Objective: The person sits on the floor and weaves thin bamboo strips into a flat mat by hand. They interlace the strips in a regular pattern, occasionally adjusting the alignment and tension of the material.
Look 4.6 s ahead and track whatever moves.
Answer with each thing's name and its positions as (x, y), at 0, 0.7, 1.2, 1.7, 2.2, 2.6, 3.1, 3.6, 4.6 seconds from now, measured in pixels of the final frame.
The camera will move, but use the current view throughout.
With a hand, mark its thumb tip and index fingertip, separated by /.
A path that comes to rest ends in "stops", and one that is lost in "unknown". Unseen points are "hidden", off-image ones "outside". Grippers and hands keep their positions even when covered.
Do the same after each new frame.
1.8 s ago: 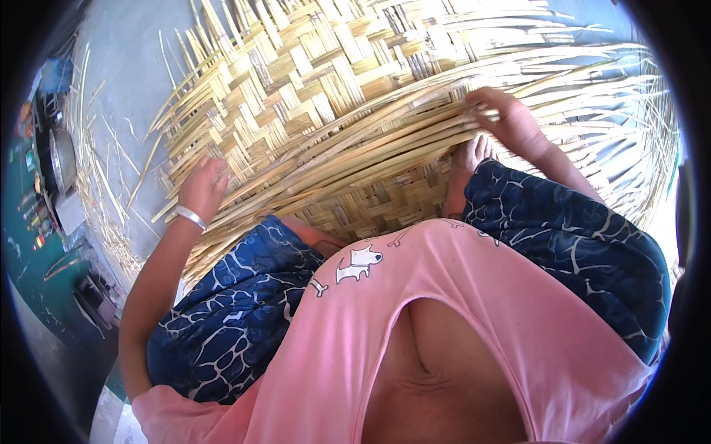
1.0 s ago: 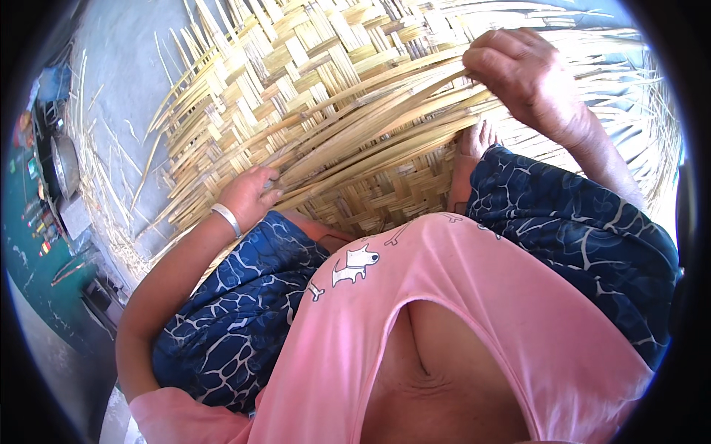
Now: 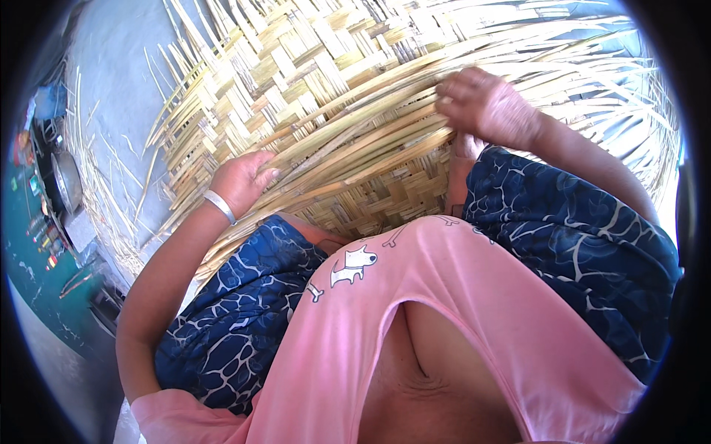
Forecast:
flattened pale bamboo strip: hidden hidden hidden hidden hidden hidden (370, 121) (348, 68) (391, 77)
long yellowish bamboo strip: (372, 105) (346, 120) (346, 120) (346, 120) (346, 120) (346, 120) hidden hidden hidden
left hand: (272, 172)/(269, 160) (287, 218)/(282, 212) (281, 206)/(276, 206) (256, 191)/(253, 180) (261, 181)/(253, 175) (263, 158)/(256, 148) (273, 176)/(262, 177) (247, 134)/(240, 133) (333, 127)/(330, 129)
right hand: (458, 126)/(445, 112) (454, 142)/(453, 128) (456, 147)/(462, 136) (453, 108)/(442, 90) (451, 89)/(438, 73) (454, 107)/(435, 91) (460, 149)/(448, 135) (441, 92)/(436, 74) (428, 44)/(405, 55)

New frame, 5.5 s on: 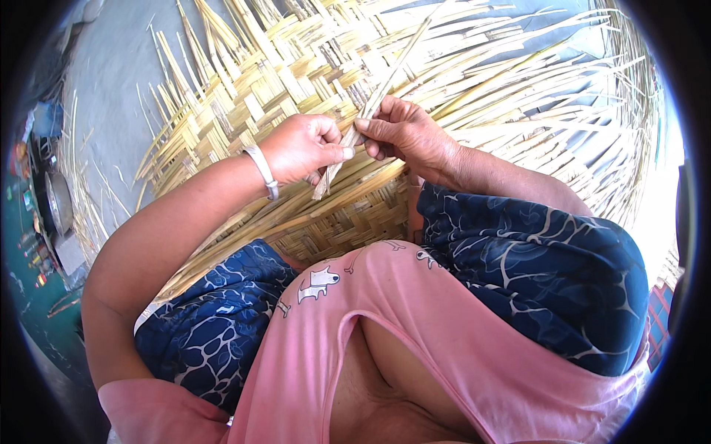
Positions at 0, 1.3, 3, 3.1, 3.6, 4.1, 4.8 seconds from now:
flattened pale bamboo strip: (380, 94) (390, 116) (382, 117) (385, 121) (390, 121) (376, 121) (378, 126)
left hand: (352, 154)/(342, 151) (365, 182)/(343, 175) (350, 173)/(337, 182) (352, 174)/(343, 182) (361, 168)/(355, 183) (348, 145)/(352, 165) (350, 160)/(339, 178)
right hand: (357, 122)/(366, 128) (366, 138)/(366, 149) (366, 127)/(369, 145) (370, 120)/(370, 142) (377, 120)/(373, 134) (364, 124)/(363, 151) (363, 134)/(360, 154)

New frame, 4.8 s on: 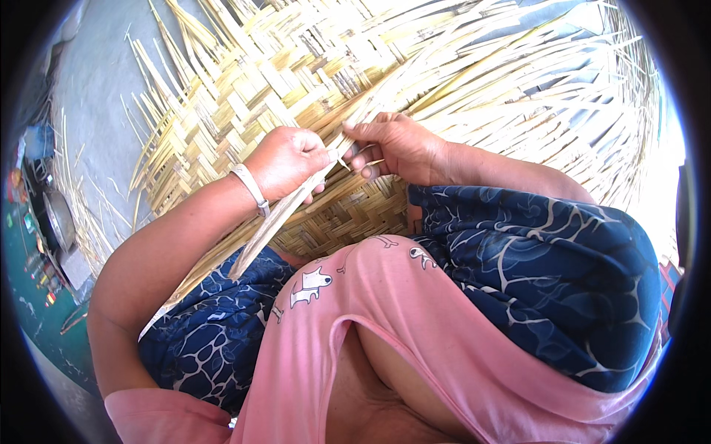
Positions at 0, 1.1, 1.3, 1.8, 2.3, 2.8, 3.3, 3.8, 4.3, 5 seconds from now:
flattened pale bamboo strip: (361, 114) (357, 118) (361, 107) (373, 92) (340, 62) (312, 63) (247, 27) outside outside outside
left hand: (334, 151)/(324, 170) (330, 157)/(324, 167) (322, 162)/(316, 171) (292, 188)/(283, 197) (264, 147)/(264, 142) (237, 124)/(233, 125) (176, 107)/(171, 115) (152, 99)/(155, 91) (133, 64)/(130, 66) (215, 31)/(203, 39)
right hand: (345, 124)/(345, 144) (363, 99)/(362, 106) (377, 76)/(376, 86) (411, 44)/(411, 50) (401, 26)/(416, 55) (367, 48)/(376, 41) outside outside outside outside/(218, 2)

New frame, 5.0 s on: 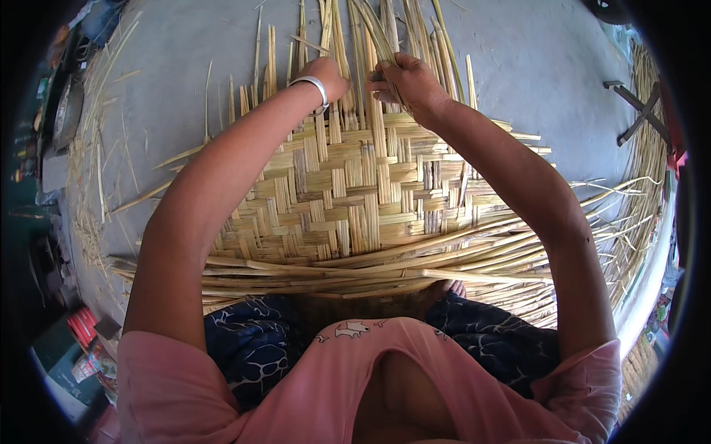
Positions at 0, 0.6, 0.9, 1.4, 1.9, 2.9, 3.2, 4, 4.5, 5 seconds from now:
flattened pale bamboo strip: (387, 61) (379, 63) (390, 69) (393, 69) (369, 75) (318, 110) (298, 111) (316, 89) (320, 83) (311, 105)
left hand: (343, 84)/(327, 81) (352, 72)/(338, 71) (369, 71)/(352, 73) (359, 42)/(362, 44) (335, 24)/(332, 20) (257, 123)/(259, 115) (252, 118)/(254, 112) (303, 94)/(298, 93) (293, 92)/(290, 93) (291, 92)/(293, 87)
right hand: (381, 64)/(377, 70) (379, 77)/(375, 79) (389, 81)/(382, 80) (391, 80)/(383, 79) (372, 81)/(371, 91) (353, 97)/(346, 85) (305, 119)/(309, 108) (311, 99)/(319, 104) (311, 98)/(322, 98) (312, 116)/(317, 113)

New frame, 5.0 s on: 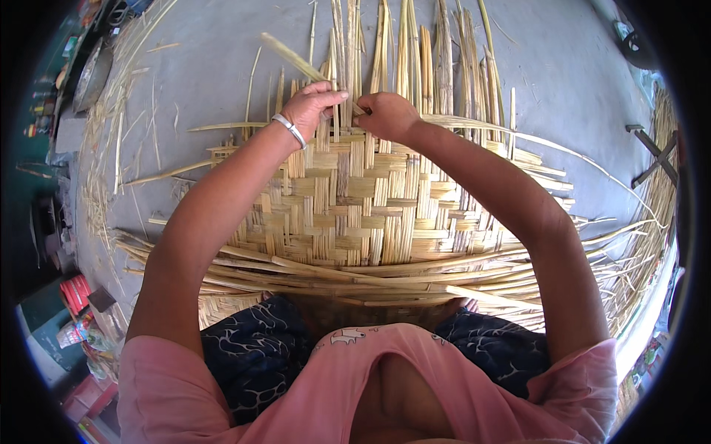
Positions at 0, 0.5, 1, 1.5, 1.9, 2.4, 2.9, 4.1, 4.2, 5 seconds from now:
flattened pale bamboo strip: (360, 109) (363, 115) (380, 116) (384, 118) (392, 126) (465, 134) (515, 145) (537, 134) (539, 133) (555, 154)
left hand: (344, 93)/(344, 88) (318, 118)/(323, 117) (324, 100)/(303, 112) (327, 109)/(304, 113) (328, 122)/(306, 122) (431, 121)/(435, 107) (504, 139)/(490, 138) (528, 135)/(520, 130) (529, 132)/(522, 130) (533, 132)/(525, 131)
right hand: (359, 121)/(363, 118) (381, 109)/(372, 100) (438, 109)/(452, 120) (435, 115)/(450, 122) (438, 125)/(453, 128) (498, 133)/(507, 137) (531, 157)/(519, 163) (551, 139)/(543, 134) (550, 138)/(541, 133) (558, 130)/(549, 127)

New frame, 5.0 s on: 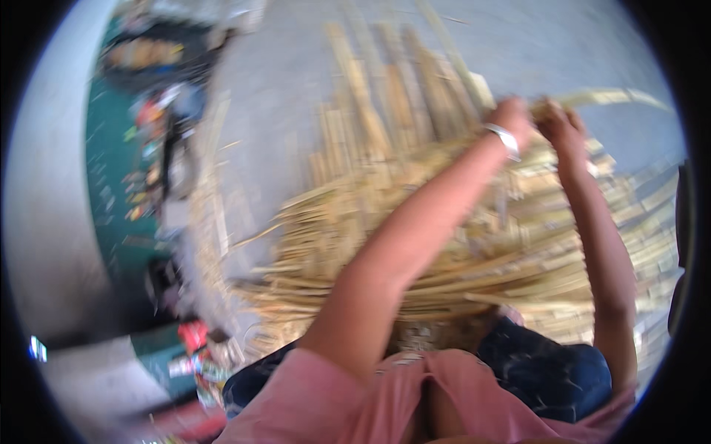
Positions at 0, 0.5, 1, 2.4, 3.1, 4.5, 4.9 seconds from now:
flattened pale bamboo strip: (533, 111) (495, 98) (490, 89) (490, 79) (441, 128) (394, 112) (411, 115)
left hand: (499, 101)/(494, 105) (483, 102)/(487, 110) (479, 88)/(484, 96) (479, 83)/(476, 82) (428, 144)/(420, 136) (406, 122)/(396, 131) (416, 128)/(410, 128)
right hand: (515, 84)/(506, 87) (515, 89)/(506, 91) (513, 75)/(502, 81) (521, 76)/(512, 74) (458, 206)/(450, 220) (412, 106)/(424, 102) (408, 108)/(416, 102)

